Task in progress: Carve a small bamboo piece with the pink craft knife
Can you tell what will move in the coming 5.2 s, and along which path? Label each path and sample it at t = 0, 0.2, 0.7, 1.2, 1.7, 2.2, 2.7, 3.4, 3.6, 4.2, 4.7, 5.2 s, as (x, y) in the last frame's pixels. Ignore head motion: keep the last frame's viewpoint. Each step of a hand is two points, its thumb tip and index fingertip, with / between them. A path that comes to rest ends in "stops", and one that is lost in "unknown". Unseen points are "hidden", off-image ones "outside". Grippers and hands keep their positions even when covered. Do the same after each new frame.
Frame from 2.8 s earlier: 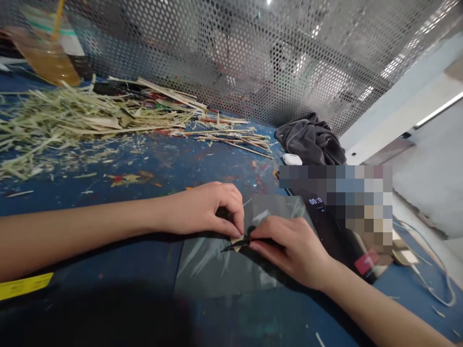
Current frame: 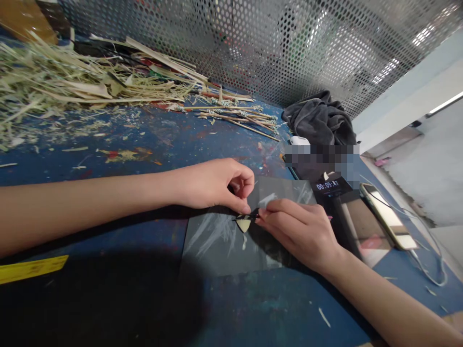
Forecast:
small pale bamboo piece: (244, 224) (243, 222) (243, 221) (249, 221) (248, 228) (248, 223) (248, 230) (248, 220) (252, 212) stops
pink craft knife: (254, 217) (255, 227) (255, 214) (282, 191) (257, 219) (253, 229) (255, 220) (256, 215) (257, 212) stops
left hand: (253, 213)/(241, 201) (252, 212)/(241, 200) (255, 202)/(250, 200) (249, 231)/(253, 223) (244, 223)/(246, 221) (251, 216)/(243, 219) (253, 218)/(243, 222) (257, 207)/(245, 213) (262, 203)/(250, 209) (258, 198)/(246, 204) (257, 199)/(244, 203) (256, 200)/(243, 203)
right hand: (261, 219)/(264, 223) (260, 228)/(263, 232) (262, 215)/(267, 221) (283, 194)/(286, 199) (262, 224)/(263, 223) (255, 230)/(259, 230) (261, 222)/(264, 227) (261, 217)/(265, 221) (263, 211)/(267, 217) stops

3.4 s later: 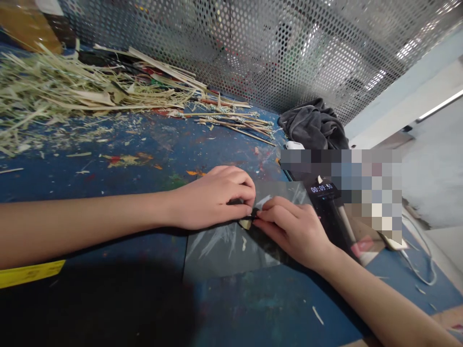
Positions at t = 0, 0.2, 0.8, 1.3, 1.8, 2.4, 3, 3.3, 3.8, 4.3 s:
small pale bamboo piece: (245, 223) (249, 214) (247, 215) (247, 214) (246, 214) (246, 211) (247, 215) (247, 213) (248, 219) (248, 220)
left hand: (254, 210)/(243, 216) (259, 206)/(248, 212) (255, 201)/(244, 207) (254, 202)/(242, 206) (254, 203)/(241, 206) (254, 203)/(241, 208) (254, 202)/(243, 208) (253, 201)/(241, 205) (253, 207)/(234, 210) (254, 207)/(235, 211)

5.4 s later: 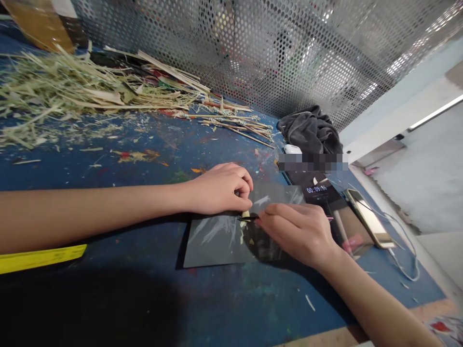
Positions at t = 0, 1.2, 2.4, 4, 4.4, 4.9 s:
small pale bamboo piece: (245, 214) (243, 215) (261, 217) hidden (247, 202) (243, 201)
pink craft knife: (253, 218) (252, 221) (288, 199) (296, 191) (270, 208) (256, 199)
left hand: (249, 206)/(234, 208) (247, 207)/(231, 208) (259, 218)/(254, 220) unknown
right hand: (260, 219)/(265, 226) (261, 225)/(266, 235) (289, 203)/(291, 206) (295, 182)/(292, 193) (273, 210)/(275, 213) (261, 201)/(257, 200)

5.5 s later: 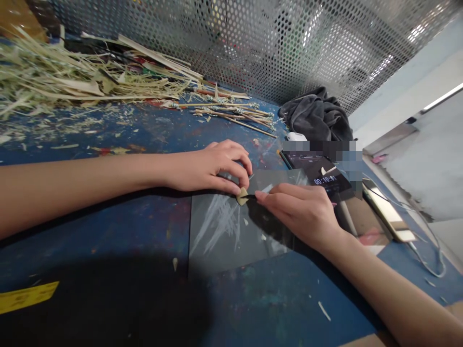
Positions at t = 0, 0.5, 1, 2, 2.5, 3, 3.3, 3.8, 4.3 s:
pink craft knife: (254, 196) (257, 193) (254, 202) (257, 195) (255, 204) (254, 196) (253, 204) (252, 207) (267, 189)
left hand: (242, 194)/(242, 197) (243, 193)/(239, 195) (246, 190)/(241, 195) (246, 189)/(240, 194) (245, 189)/(239, 194) (245, 193)/(239, 197) (244, 192)/(238, 197) (245, 188)/(238, 193) (244, 162)/(250, 166)
right hand: (263, 202)/(259, 204) (266, 202)/(260, 201) (263, 208)/(254, 206) (266, 203)/(261, 201) (267, 211)/(258, 208) (265, 203)/(256, 199) (263, 210)/(258, 211) (263, 208)/(260, 212) (273, 196)/(265, 195)

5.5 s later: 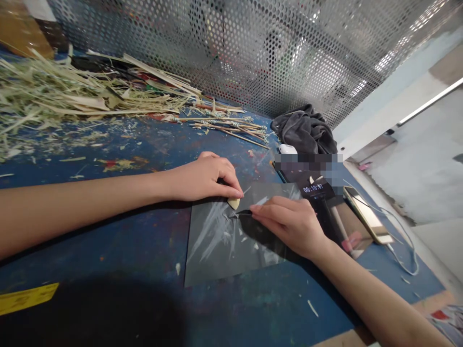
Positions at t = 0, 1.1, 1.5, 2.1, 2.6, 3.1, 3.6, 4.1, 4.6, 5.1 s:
small pale bamboo piece: (234, 202) (231, 201) (232, 202) (231, 203) (232, 205) (232, 206) (230, 205) (263, 192) (260, 196) (256, 196)
pink craft knife: (249, 212) (240, 203) (241, 201) (242, 203) (243, 207) (241, 203) (246, 211) (275, 200) (263, 191) (259, 191)
left hand: (243, 196)/(239, 202) (239, 197)/(239, 195) (239, 197)/(240, 194) (239, 199)/(242, 195) (240, 199)/(242, 195) (238, 201)/(239, 196) (239, 199)/(236, 193) (268, 193)/(255, 188) outside/(314, 304) (160, 164)/(167, 149)
right hand: (257, 214)/(250, 213) (246, 210)/(245, 212) (250, 208)/(245, 208) (249, 209)/(251, 212) (251, 210)/(252, 214) (250, 209)/(245, 210) (255, 210)/(253, 211) (262, 201)/(259, 206) (267, 196)/(266, 194) (265, 197)/(266, 197)

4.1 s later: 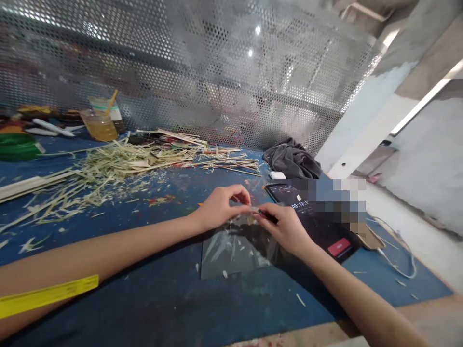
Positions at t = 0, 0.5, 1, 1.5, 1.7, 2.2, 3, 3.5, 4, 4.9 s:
small pale bamboo piece: (254, 209) (257, 214) (254, 215) hidden hidden hidden (254, 237) (251, 240) (246, 238) (246, 237)
pink craft knife: (265, 215) (259, 210) (256, 210) (270, 201) (267, 204) (267, 205) (264, 220) (275, 208) (254, 236) (256, 234)
left hand: (255, 209)/(248, 207) outside/(297, 289) (185, 198)/(188, 187) (300, 321)/(300, 272) (300, 320)/(302, 263) (164, 165)/(165, 155) (213, 181)/(201, 191) (257, 239)/(256, 243) (249, 230)/(249, 235) (249, 231)/(249, 230)
right hand: (255, 216)/(254, 221) (261, 214)/(262, 212) (260, 215)/(262, 215) (270, 205)/(271, 207) (270, 208)/(272, 207) (269, 209)/(272, 210) (258, 223)/(267, 238) (275, 210)/(272, 217) (259, 236)/(258, 239) (262, 234)/(264, 240)

